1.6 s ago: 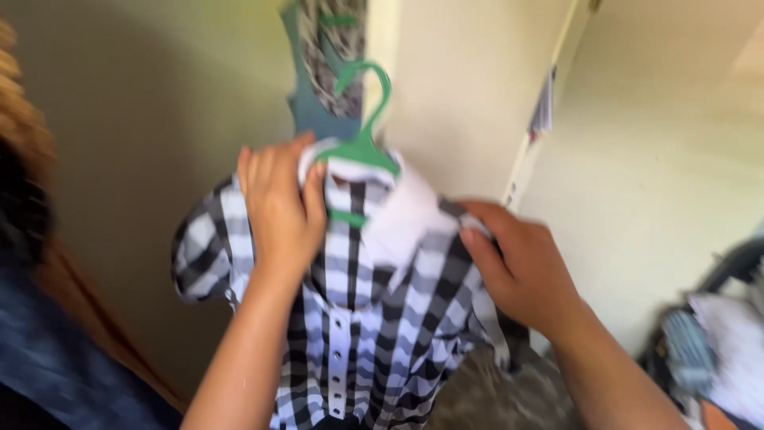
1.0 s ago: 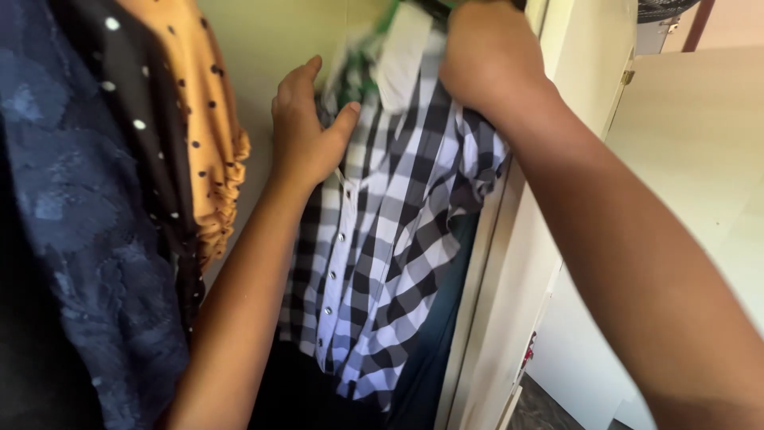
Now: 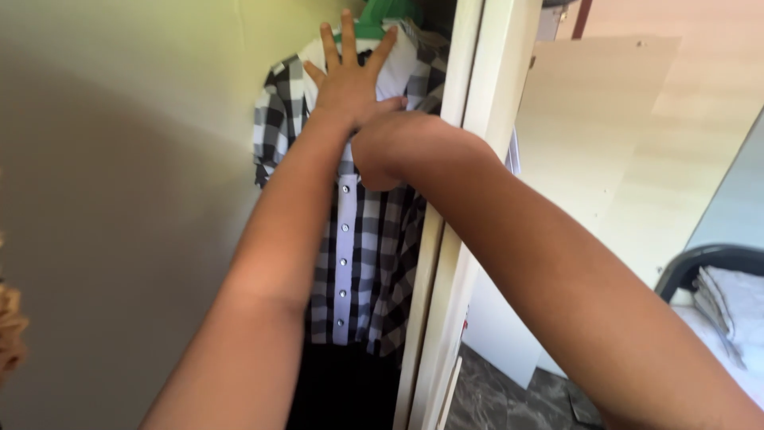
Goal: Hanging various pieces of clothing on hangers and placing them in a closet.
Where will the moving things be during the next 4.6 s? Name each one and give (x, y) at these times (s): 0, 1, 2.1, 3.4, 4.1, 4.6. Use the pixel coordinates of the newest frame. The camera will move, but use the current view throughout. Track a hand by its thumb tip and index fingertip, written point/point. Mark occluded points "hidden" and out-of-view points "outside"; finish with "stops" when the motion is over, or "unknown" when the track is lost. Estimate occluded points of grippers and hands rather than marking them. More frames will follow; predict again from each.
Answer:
black and white checked dress on green hanger: (352, 215) (336, 251) hidden hidden hidden hidden
left hand: (404, 110)/(394, 32) outside outside outside outside outside
right hand: (392, 169)/(396, 165) outside outside outside outside outside

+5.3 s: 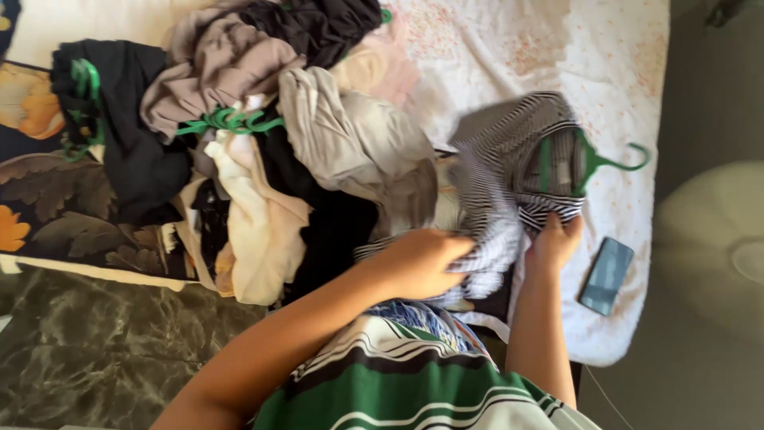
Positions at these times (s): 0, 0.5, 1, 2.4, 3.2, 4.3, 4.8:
thin-striped top on green hanger: (501, 185) (502, 242) (542, 181) stops
light beige garment on green hanger: (358, 143) (353, 156) (336, 148) (366, 111) (537, 182) (528, 199) (528, 199)
black buttoned garment on green hanger: (322, 227) (322, 227) (322, 227) (286, 152) (400, 199) (528, 177) (513, 193)
pale peach blouse on green hanger: (257, 221) (257, 221) (257, 221) (257, 221) (254, 214) (425, 205) (375, 126)
gray collared button shirt on green hanger: hidden hidden hidden hidden hidden (196, 149) (190, 164)
left hand: (457, 280)/(458, 261) (376, 243)/(369, 212) (299, 216)/(264, 182) (375, 210)/(358, 205) (271, 160)/(254, 178) (502, 302)/(498, 274) (270, 191)/(226, 181)
right hand: (551, 212)/(562, 200) (542, 244)/(559, 242) (328, 214)/(345, 161) (396, 173)/(402, 147) (528, 220)/(545, 200) (537, 238)/(526, 239) (513, 231)/(557, 211)

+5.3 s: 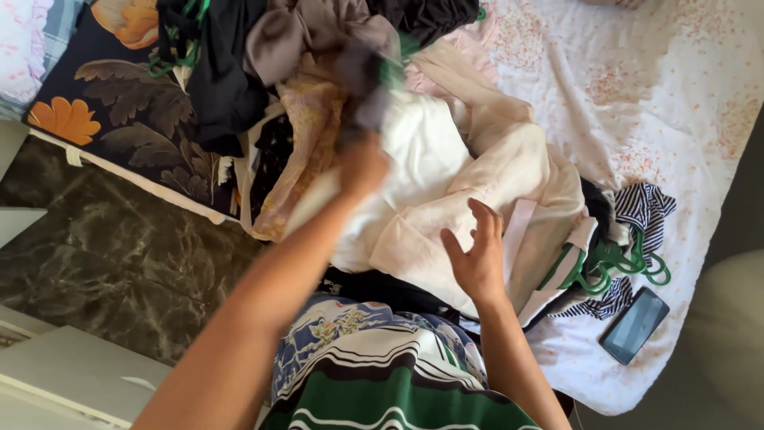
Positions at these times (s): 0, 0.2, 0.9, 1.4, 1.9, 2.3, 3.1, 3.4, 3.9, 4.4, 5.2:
ivory top on green hanger: (394, 167) (378, 230) (430, 256) (457, 276) (441, 266) (431, 266) (430, 247) stops
gray collared button shirt on green hanger: (364, 90) (445, 141) (552, 205) (553, 226) (543, 206) stops
black sleeveless dress on green hanger: (224, 72) (224, 72) (224, 72) (224, 72) (224, 72) (224, 72) (224, 72) (224, 72) (224, 72) (195, 7) outside
black floral print garment: hidden hidden (335, 220) (335, 220) (335, 220) (335, 220) (310, 216) (305, 218) (308, 218) (333, 209) (333, 209)
left hand: (381, 154)/(371, 144) (473, 230)/(461, 220) (377, 202)/(373, 177) (406, 236)/(415, 195) (457, 286)/(465, 246) (438, 254)/(444, 240) (314, 240)/(300, 231) (292, 233)/(277, 224) (231, 148)/(196, 134) (180, 16)/(180, 36) (98, 50)/(65, 56)
right hand: (447, 232)/(475, 201) (491, 215)/(495, 210) (615, 270)/(618, 264) (624, 290)/(636, 288) (461, 225)/(477, 200) (437, 238)/(435, 226) (448, 221)/(443, 203) (383, 220)/(386, 195) (332, 210)/(337, 189) (356, 170)/(366, 155) (349, 161)/(355, 146)

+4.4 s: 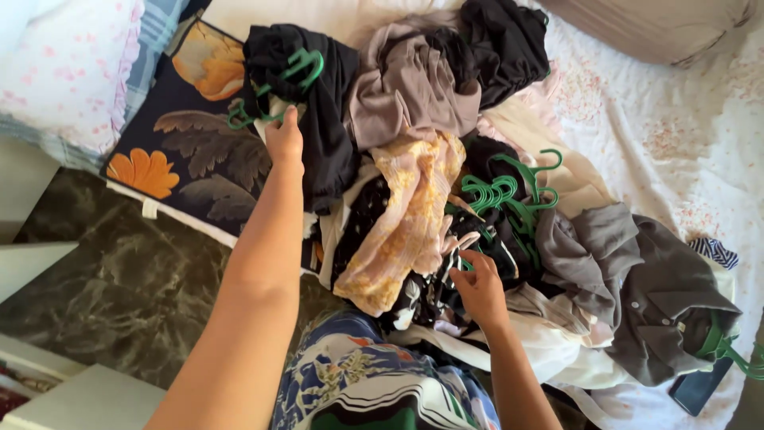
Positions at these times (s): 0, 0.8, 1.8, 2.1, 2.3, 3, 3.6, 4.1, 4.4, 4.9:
black sleeveless dress on green hanger: (313, 107) (310, 115) outside hidden hidden hidden hidden hidden hidden hidden
left hand: (289, 107)/(280, 118) (234, 161)/(204, 167) outside outside unknown
right hand: (453, 271)/(462, 254) (454, 269)/(458, 251) outside outside outside unknown

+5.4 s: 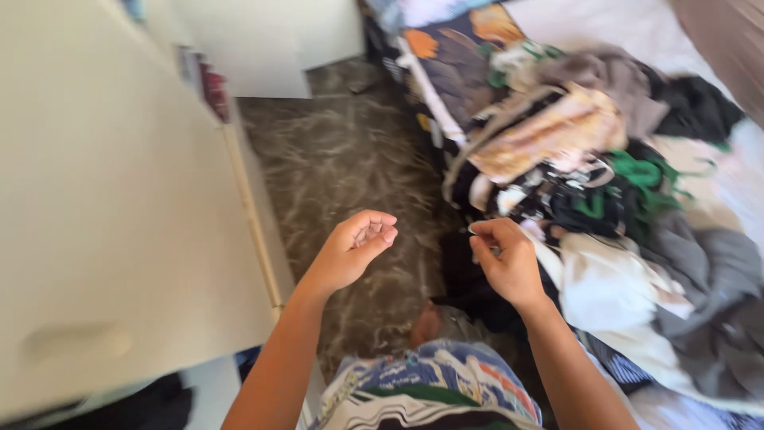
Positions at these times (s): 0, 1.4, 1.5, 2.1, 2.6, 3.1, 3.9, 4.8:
mauve garment on green hanger: (609, 84) (609, 84) (609, 84) (609, 84) (605, 77) (593, 121) (527, 155) (521, 158)
dark satin garment on green hanger: (695, 110) (695, 110) (695, 110) (695, 110) (695, 110) (695, 110) (624, 101) (615, 113)
pink and yellow floral top on green hanger: (552, 134) (564, 108) (569, 113) (568, 120) (568, 120) (568, 120) (568, 120) (567, 81)
black floral print garment: (531, 193) (503, 200) (508, 199) (560, 163) (560, 163) hidden hidden hidden
left hand: (387, 236)/(392, 224) (522, 169)/(515, 157) (526, 165)/(514, 144) (524, 96)/(505, 87) (559, 100)/(550, 73) (556, 159)/(566, 171) (542, 133)/(548, 135) (539, 117)/(532, 114)
right hand: (474, 240)/(475, 231) (524, 198)/(542, 208) (526, 199)/(540, 207) (586, 188)/(603, 184) (588, 156)/(598, 155) (626, 131)/(613, 135) (584, 125)/(597, 126) (602, 141)/(627, 144)

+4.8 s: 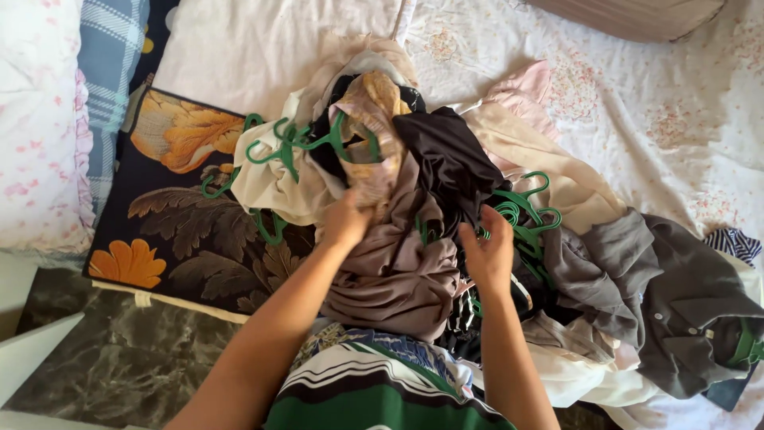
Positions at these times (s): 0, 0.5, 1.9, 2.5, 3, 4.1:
mauve garment on green hanger: (394, 275) (379, 282) (370, 275) stops
pink and yellow floral top on green hanger: (370, 137) (373, 134) (389, 121) (387, 132) (384, 141) (353, 218)
white garment with green hangers: (281, 177) (281, 177) (278, 161) (125, 159) (182, 168) (182, 168)
left hand: (375, 211)/(363, 199) (382, 240)/(387, 228) (275, 205)/(271, 216) (90, 190)/(107, 181) (327, 231)/(310, 224) (379, 254)/(370, 220)
right hand: (465, 227)/(491, 209) (348, 199)/(358, 157) (405, 204)/(409, 169) (405, 213)/(411, 176) (402, 285)/(436, 246) (456, 301)/(496, 282)

